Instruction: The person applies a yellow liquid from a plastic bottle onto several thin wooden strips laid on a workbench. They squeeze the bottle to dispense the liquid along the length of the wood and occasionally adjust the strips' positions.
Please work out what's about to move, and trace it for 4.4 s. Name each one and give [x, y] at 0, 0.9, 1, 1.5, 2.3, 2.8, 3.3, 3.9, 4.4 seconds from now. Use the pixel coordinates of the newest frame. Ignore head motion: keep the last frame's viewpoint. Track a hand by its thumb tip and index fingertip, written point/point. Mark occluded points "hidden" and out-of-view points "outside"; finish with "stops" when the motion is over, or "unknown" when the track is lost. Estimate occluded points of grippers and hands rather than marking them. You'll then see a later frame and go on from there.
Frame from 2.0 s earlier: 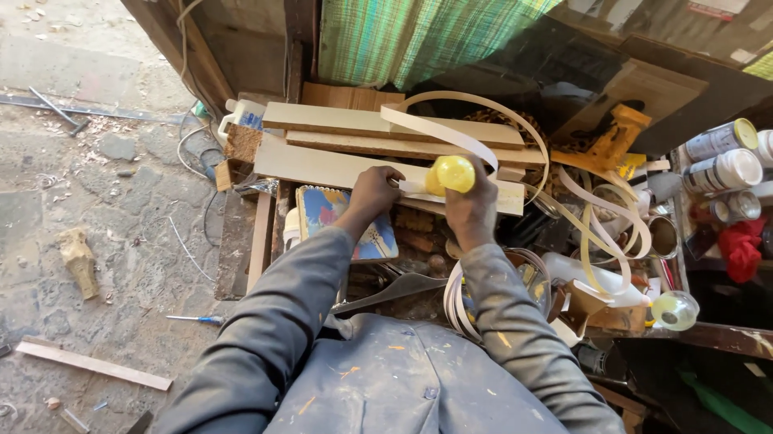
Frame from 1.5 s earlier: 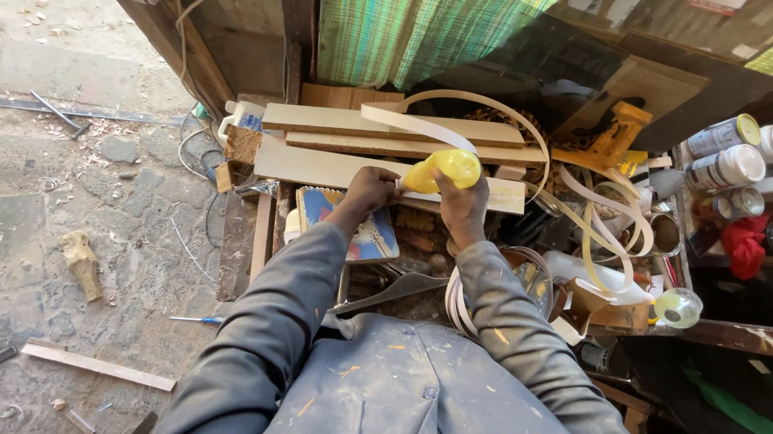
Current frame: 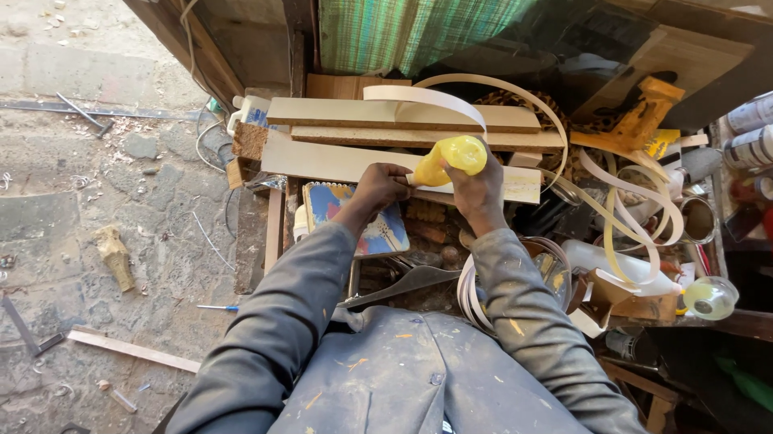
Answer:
yellow plastic glue bottle: [451, 160] [492, 158] [500, 159] [505, 165] [539, 176] [506, 171] [495, 169] [534, 176] [527, 181]
thin pale edge-banding strip: [484, 135] [502, 134] [509, 134] [496, 139] [591, 157] [546, 156] [536, 154] [496, 194] [483, 188]
left hand: [412, 197]/[415, 179] [413, 184]/[415, 171] [414, 183]/[417, 169] [407, 174]/[411, 158] [383, 166]/[387, 150] [378, 178]/[383, 161] [380, 179]/[385, 162] [367, 169]/[376, 152] [343, 169]/[352, 151]
right hand: [440, 159]/[456, 144] [484, 159]/[492, 146] [493, 160]/[501, 146] [495, 156]/[507, 147] [528, 169]/[542, 162] [499, 171]/[507, 157] [491, 171]/[500, 149] [523, 172]/[539, 165] [517, 178]/[529, 163]

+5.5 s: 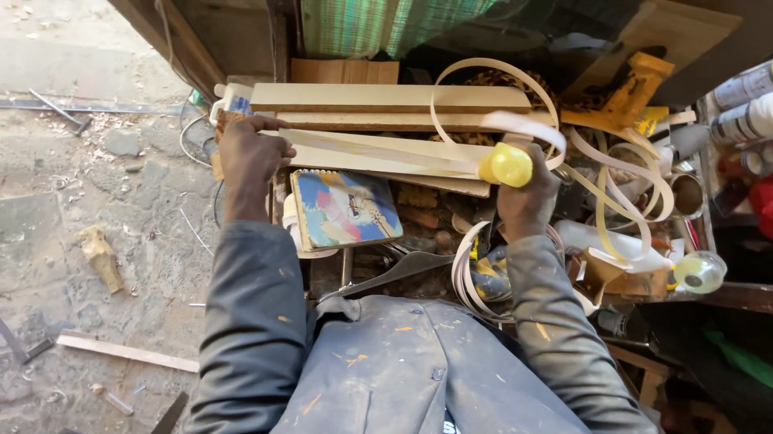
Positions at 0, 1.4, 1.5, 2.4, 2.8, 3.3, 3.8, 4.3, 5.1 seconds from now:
yellow plastic glue bottle: [505, 165] [508, 148] [540, 153] [493, 150] [441, 156] [451, 153] [455, 152] [466, 149] [517, 147]
thin pale edge-banding strip: [459, 166] [449, 159] [449, 162] [423, 156] [409, 161] [414, 161] [395, 156] [371, 153] [368, 160]
left hand: [283, 145]/[289, 125] [257, 144]/[266, 123] [253, 147]/[265, 124] [227, 143]/[235, 115] [234, 142]/[243, 115] [226, 142]/[236, 112] [196, 134]/[206, 104] [173, 127]/[175, 98] [177, 134]/[183, 96]
right hand: [502, 158]/[502, 136] [495, 150]/[515, 133] [517, 150]/[544, 136] [480, 154]/[497, 139] [437, 164]/[452, 141] [449, 158]/[464, 140] [456, 158]/[467, 140] [464, 151]/[474, 145] [499, 144]/[527, 131]

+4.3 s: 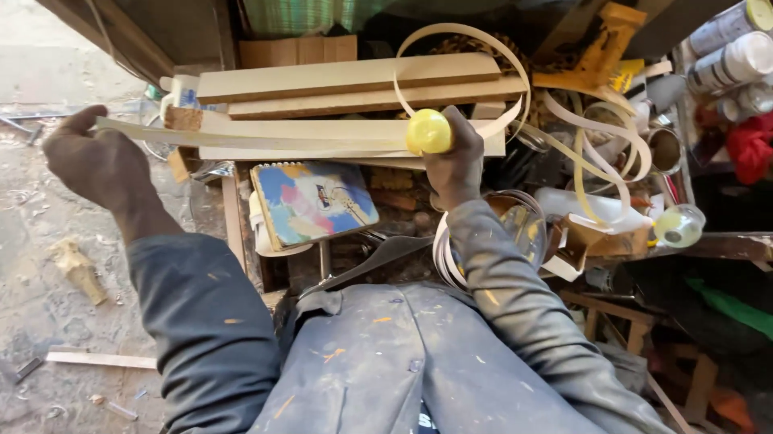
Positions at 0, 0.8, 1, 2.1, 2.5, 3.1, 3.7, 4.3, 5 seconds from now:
yellow plastic glue bottle: [428, 133] [481, 125] [489, 124] [501, 126] [502, 127] [482, 128] [439, 128] [406, 126] [386, 134]
left hand: [105, 142]/[101, 111] [110, 151]/[109, 107] [114, 149]/[114, 108] [117, 144]/[120, 109] [114, 144]/[117, 110] [121, 138]/[125, 107] [121, 138]/[126, 105] [124, 140]/[127, 106] [130, 132]/[133, 101]
right hand: [426, 134]/[435, 128] [462, 123]/[489, 107] [460, 133]/[487, 117] [477, 129]/[482, 119] [487, 127]/[488, 119] [466, 126]/[472, 114] [432, 136]/[439, 119] [394, 134]/[398, 118] [371, 146]/[380, 123]

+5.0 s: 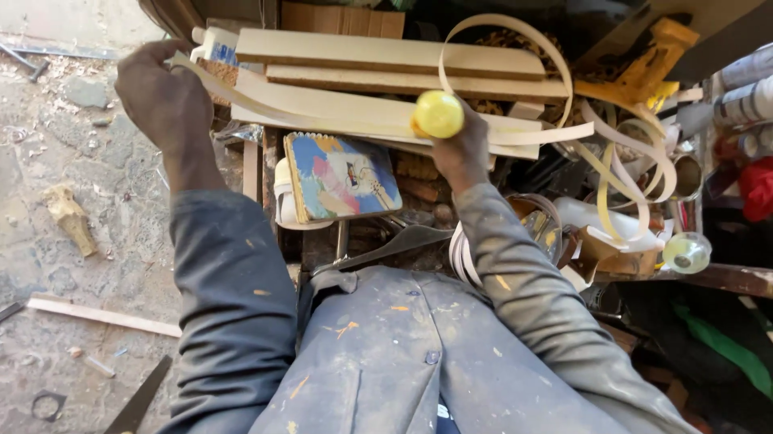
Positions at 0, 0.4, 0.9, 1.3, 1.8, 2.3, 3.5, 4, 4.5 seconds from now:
yellow plastic glue bottle: [436, 116] [509, 121] [546, 126] [582, 124] [589, 129] [566, 128] [655, 143] [665, 147] [649, 130]
thin pale edge-banding strip: [377, 129] [374, 125] [378, 127] [383, 127] [377, 129] [335, 114] hidden hidden [237, 70]
left hand: [177, 74]/[186, 41] [179, 74]/[186, 42] [177, 81]/[184, 47] [179, 77]/[184, 46] [169, 78]/[176, 48] [94, 93]/[81, 56] unknown
right hand: [419, 126]/[432, 104] [489, 125]/[500, 114] [533, 119]/[533, 114] [558, 121]/[568, 115] [575, 125]/[573, 123] [548, 118]/[553, 111] [620, 130]/[665, 126] [625, 132]/[666, 126] [606, 119]/[636, 107]

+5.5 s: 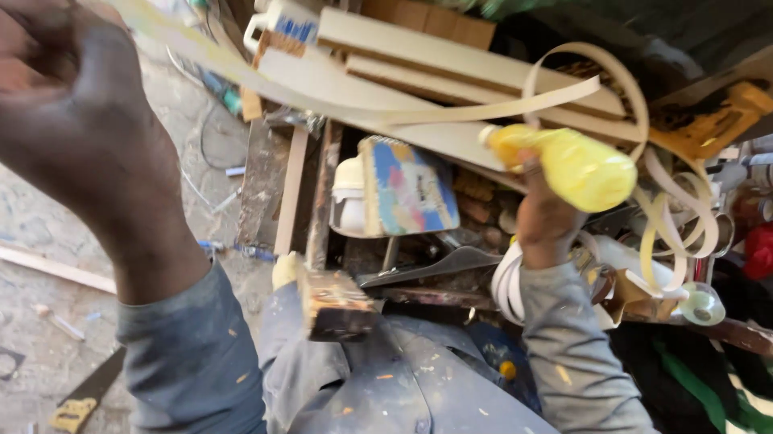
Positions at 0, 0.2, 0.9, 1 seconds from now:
yellow plastic glue bottle: [565, 163] [542, 146] [526, 128] [529, 120]
thin pale edge-banding strip: [356, 117] [317, 80] [301, 16] [305, 9]
left hand: [93, 16]/[87, 44] outside outside outside
right hand: [527, 156]/[543, 135] [505, 131]/[537, 122] [496, 105]/[525, 101] [499, 107]/[545, 112]

